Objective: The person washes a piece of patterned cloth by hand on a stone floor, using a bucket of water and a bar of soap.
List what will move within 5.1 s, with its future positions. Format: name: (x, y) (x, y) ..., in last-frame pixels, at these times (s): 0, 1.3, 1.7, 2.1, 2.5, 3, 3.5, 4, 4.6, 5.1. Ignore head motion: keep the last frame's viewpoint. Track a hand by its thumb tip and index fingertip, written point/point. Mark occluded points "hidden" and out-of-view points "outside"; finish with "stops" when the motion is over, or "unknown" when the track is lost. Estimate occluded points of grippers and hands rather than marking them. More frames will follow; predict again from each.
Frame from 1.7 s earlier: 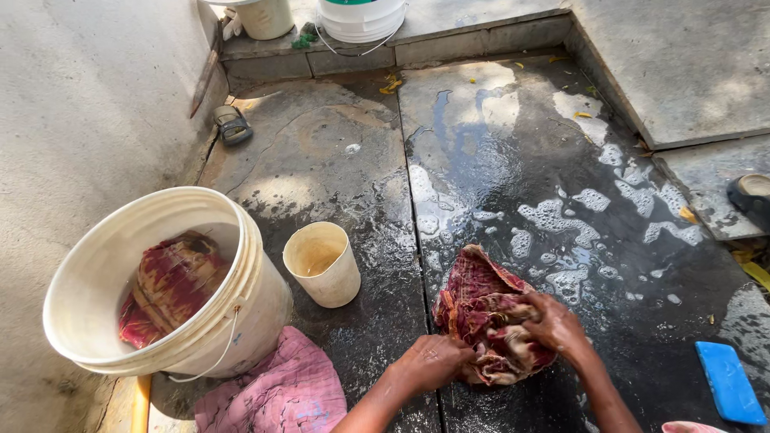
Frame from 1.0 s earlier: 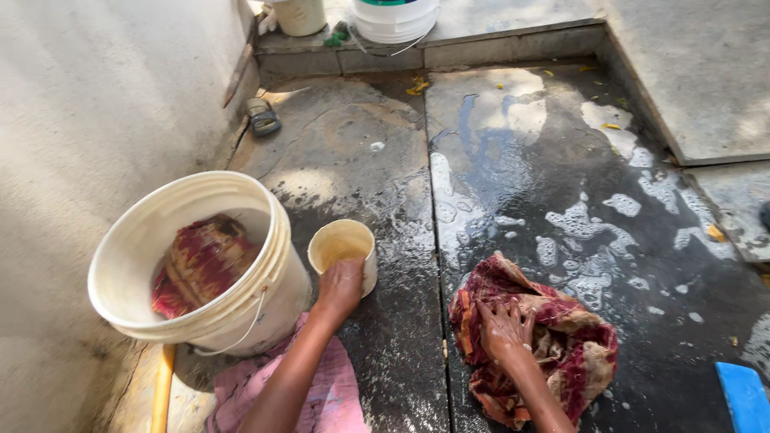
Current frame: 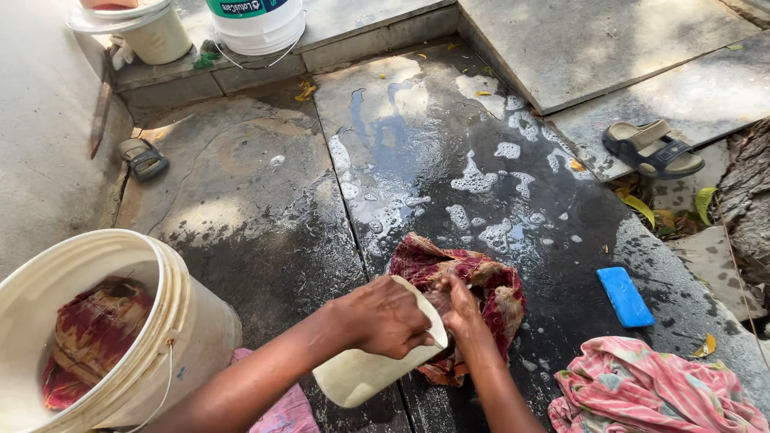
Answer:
maroon patterned cloth: (463, 295) (462, 282) (462, 282) (466, 291) (453, 279) (440, 161) (462, 246) stops
cream plastic mug: (375, 349) (395, 349) (409, 347) (396, 321) (359, 334) (340, 336) (398, 345) (396, 331) (368, 291) (271, 284)
left hand: (435, 341)/(409, 334) (448, 360)/(410, 342) (488, 355)/(446, 329) (439, 328)/(394, 313) (412, 326)/(366, 318) (395, 322)/(353, 316) (462, 341)/(414, 316) (454, 334)/(413, 311) (441, 313)/(420, 285) (335, 256)/(323, 253)
right hand: (448, 269)/(445, 281) (464, 290)/(451, 290) (491, 281)/(484, 284) (454, 330)/(472, 299) (461, 308)/(462, 301) (493, 158)/(482, 140) (542, 287)/(533, 282) (484, 241)/(476, 236) (463, 243)/(452, 244) (447, 303)/(452, 277)

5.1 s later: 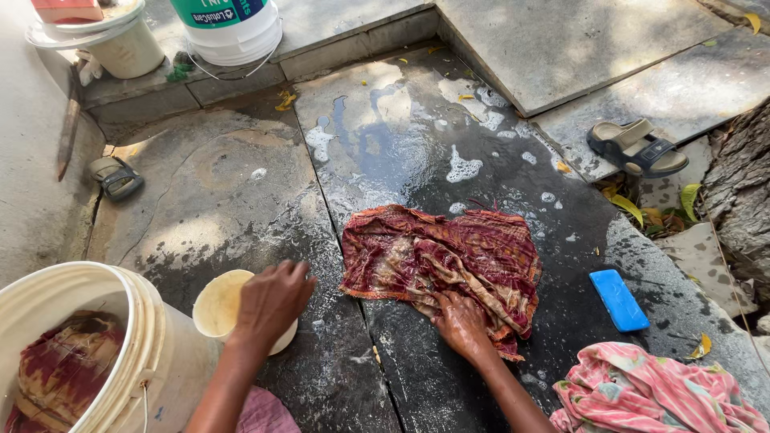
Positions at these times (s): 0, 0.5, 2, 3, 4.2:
maroon patterned cloth: (443, 265) (440, 276) (479, 252) (466, 326) (464, 350)
left hand: (312, 282)/(299, 279) (367, 308)/(383, 293) (446, 187)/(450, 173) (457, 285)/(453, 291) (467, 374)/(454, 325)
right hand: (432, 319)/(436, 291) (488, 352)/(479, 330) (525, 165)/(507, 168) (465, 270)/(466, 278) (462, 313)/(468, 309)

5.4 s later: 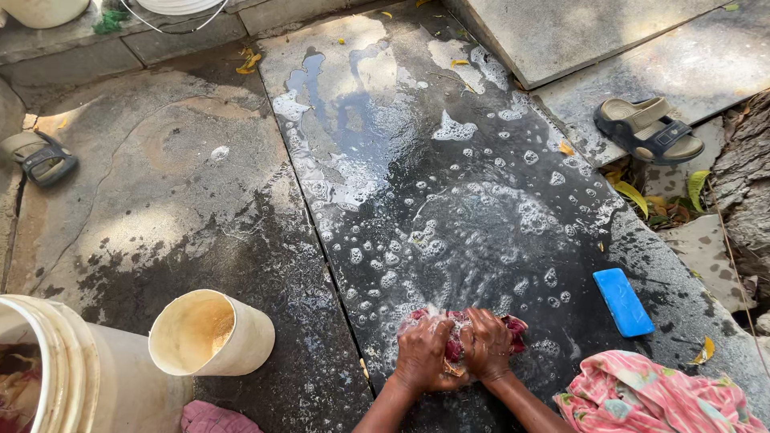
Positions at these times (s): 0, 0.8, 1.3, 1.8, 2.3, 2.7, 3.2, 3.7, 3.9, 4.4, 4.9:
maroon patterned cloth: (460, 339) (458, 334) (456, 331) (457, 330) (456, 333) (457, 336) (454, 357) (447, 334) stops
maroon and beige patterned cloth: (18, 387) (18, 387) (18, 387) (18, 387) (18, 387) (18, 387) (18, 387) (18, 387) (18, 387) (18, 387) (27, 413)
left hand: (470, 374)/(446, 325) (466, 353)/(441, 306) (463, 348)/(443, 305) (462, 347)/(443, 308) (461, 349)/(441, 306) (458, 355)/(437, 299) (438, 368)/(434, 306) (270, 337)/(279, 309) (160, 334)/(159, 312) outside outside/(66, 399)
right hand: (466, 330)/(469, 312) (461, 308)/(460, 295) (461, 302)/(460, 292) (461, 302)/(461, 291) (461, 301)/(459, 293) (463, 303)/(463, 293) (442, 304)/(449, 298) (303, 295)/(295, 271) (182, 314)/(171, 286) outside outside/(76, 410)

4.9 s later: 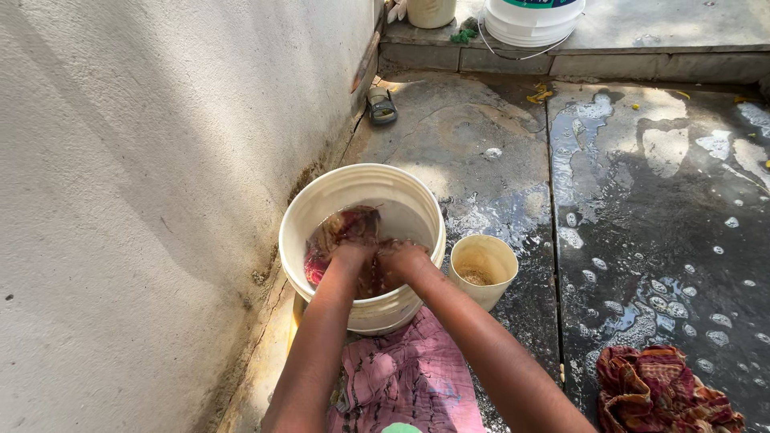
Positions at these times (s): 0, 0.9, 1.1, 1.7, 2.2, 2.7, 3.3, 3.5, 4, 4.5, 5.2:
maroon patterned cloth: (659, 392) (659, 392) (659, 392) (659, 392) (659, 392) (659, 392) (659, 392) (659, 392) (659, 392) (660, 404) (754, 344)
maroon and beige patterned cloth: (349, 247) (367, 221) (371, 207) (393, 158) (372, 169) (334, 214) (382, 197) (472, 187) (540, 283) stops
left hand: (366, 285)/(378, 251) (351, 182)/(348, 174) (356, 170)/(350, 159) (317, 192)/(358, 210) (298, 185)/(343, 165) (335, 211)/(352, 198) unknown
right hand: (384, 288)/(381, 261) (352, 240)/(384, 183) (368, 212)/(386, 186) (383, 156)/(391, 137) (366, 174)/(381, 162) (349, 227)/(368, 182) (402, 206)/(426, 161) (504, 195)/(526, 150) (576, 291)/(589, 274) (640, 384)/(632, 357) outside

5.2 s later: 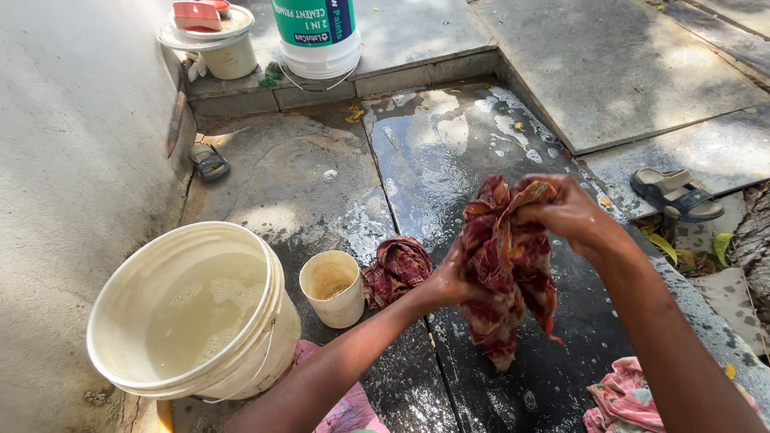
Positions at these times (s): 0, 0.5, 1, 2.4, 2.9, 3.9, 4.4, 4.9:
maroon patterned cloth: (505, 265) (355, 161) outside (189, 314) (170, 328) (167, 319) (187, 328) (145, 276)
left hand: (498, 300)/(474, 218) (358, 146)/(340, 109) (43, 184)/outside (205, 311)/(206, 303) (209, 355)/(227, 331) (214, 339)/(229, 326) (211, 303)/(216, 295) (140, 278)/(145, 280)
right hand: (517, 216)/(508, 195) (398, 39)/(391, 9) (54, 79)/(32, 51) (224, 277)/(223, 276) (243, 303)/(246, 303) (202, 258)/(204, 257) (214, 290)/(233, 280) (163, 165)/(141, 160)

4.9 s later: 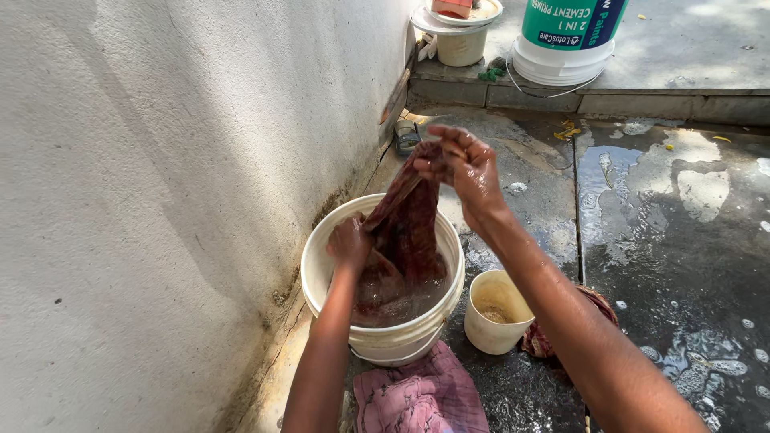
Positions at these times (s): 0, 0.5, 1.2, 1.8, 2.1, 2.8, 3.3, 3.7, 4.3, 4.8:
maroon patterned cloth: (403, 235) (400, 225) (388, 269) (386, 277) (386, 276) (391, 187) (387, 175) (415, 188) (367, 243) (369, 240)
left hand: (358, 222)/(358, 224) (302, 207)/(309, 186) (354, 238)/(361, 193) (370, 297)/(390, 278) (372, 258)/(393, 217) (365, 137)/(348, 94) (285, 142)/(283, 120) (338, 202)/(368, 199) (363, 213)/(390, 189) (368, 236)/(376, 217)
right hand: (447, 143)/(431, 133) (513, 161)/(474, 120) (413, 239)/(402, 226) (412, 288)/(406, 282) (398, 238)/(403, 226) (432, 207)/(462, 158) (442, 203)/(434, 199) (460, 151)/(448, 144) (389, 233)/(372, 181) (381, 275)/(355, 241)

